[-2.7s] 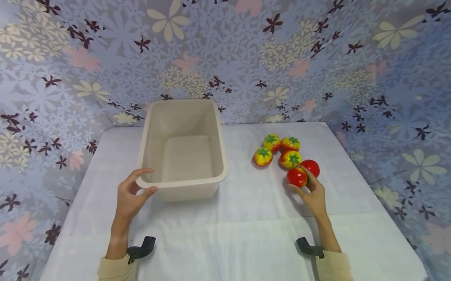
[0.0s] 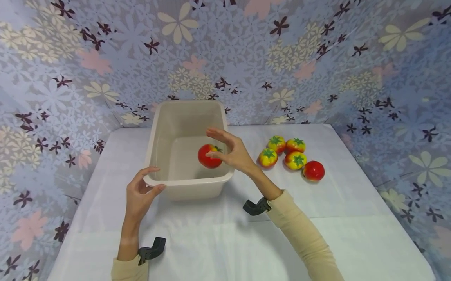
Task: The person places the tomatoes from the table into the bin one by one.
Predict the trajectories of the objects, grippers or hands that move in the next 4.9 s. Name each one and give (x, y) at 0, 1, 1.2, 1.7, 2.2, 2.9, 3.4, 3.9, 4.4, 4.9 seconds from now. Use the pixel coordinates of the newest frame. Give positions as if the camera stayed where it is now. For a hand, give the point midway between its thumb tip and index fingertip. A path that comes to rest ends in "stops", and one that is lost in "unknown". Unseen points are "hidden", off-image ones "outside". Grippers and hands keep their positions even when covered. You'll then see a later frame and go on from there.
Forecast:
red and yellow tomato: (209, 155) (176, 178) stops
red and yellow tomato: (267, 158) (267, 158) (267, 158) (267, 158) (267, 158) (268, 159) (267, 159) (259, 150) (245, 137) (230, 133)
right hand: (215, 142) (264, 134) (272, 140) (275, 150) (277, 153) (273, 156) (272, 155) (267, 147) (254, 133) (239, 129)

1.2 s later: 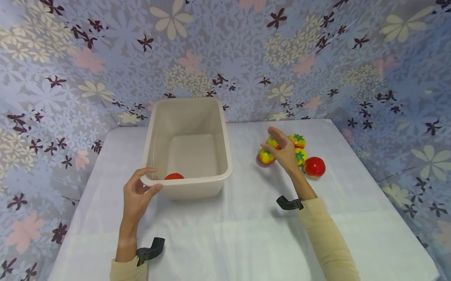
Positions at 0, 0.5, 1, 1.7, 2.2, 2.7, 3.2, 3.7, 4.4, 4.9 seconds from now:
red and yellow tomato: (266, 156) (266, 156) (266, 156) (267, 157) (266, 156) (257, 148) (242, 135) (226, 131) (213, 133) (206, 151)
right hand: (271, 137) (274, 147) (276, 150) (272, 153) (272, 152) (266, 144) (253, 130) (237, 126) (225, 128) (222, 133)

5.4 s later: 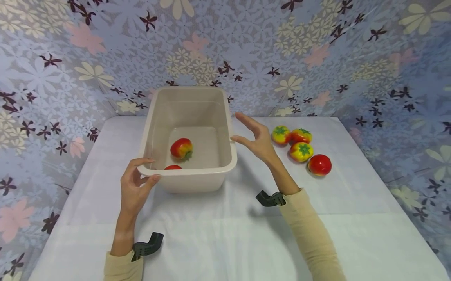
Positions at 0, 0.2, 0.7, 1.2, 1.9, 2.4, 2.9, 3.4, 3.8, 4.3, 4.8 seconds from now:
red tomato: (319, 165) (319, 165) (319, 165) (319, 165) (319, 165) (319, 165) (321, 165) (322, 165) (322, 155) (310, 137) (293, 127)
right hand: (241, 126) (247, 127) (280, 126) (314, 135) (332, 150) (328, 155) (327, 159) (327, 159) (327, 149) (316, 131) (299, 122)

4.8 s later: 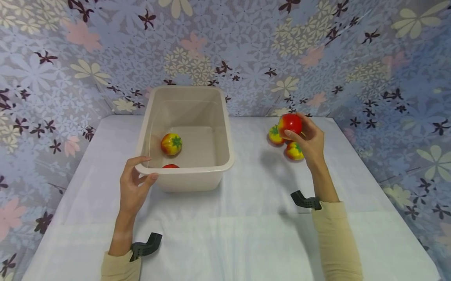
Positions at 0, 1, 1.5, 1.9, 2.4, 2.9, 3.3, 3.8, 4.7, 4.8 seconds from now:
red tomato: (290, 126) (252, 121) (230, 122) (221, 122) (214, 127) (213, 129) (207, 165) stops
right hand: (295, 122) (259, 118) (238, 119) (228, 120) (221, 123) (220, 126) (222, 127) (239, 127) (281, 138) (286, 139)

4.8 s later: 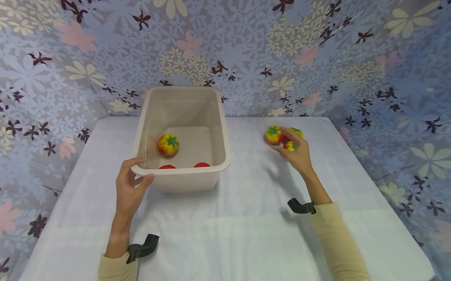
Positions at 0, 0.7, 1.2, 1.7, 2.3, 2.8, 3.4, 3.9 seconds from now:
red and yellow tomato: (290, 147) (290, 147) (294, 150) (296, 150) (298, 149) (294, 138) (275, 129) (257, 118)
right hand: (282, 138) (298, 141) (298, 145) (298, 147) (300, 146) (293, 137) (275, 129) (258, 118)

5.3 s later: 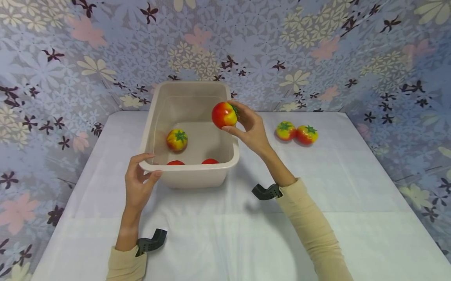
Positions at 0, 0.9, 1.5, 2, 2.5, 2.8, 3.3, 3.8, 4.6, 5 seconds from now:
red and yellow tomato: (225, 116) (213, 133) stops
red and yellow tomato: (285, 131) (285, 131) (285, 131) (285, 131) (285, 131) (285, 131) (287, 131) (288, 132) (289, 130) (280, 121)
right hand: (233, 116) (239, 120) (259, 120) (279, 121) (289, 124) (290, 127) (291, 129) (295, 131) (296, 130) (288, 122)

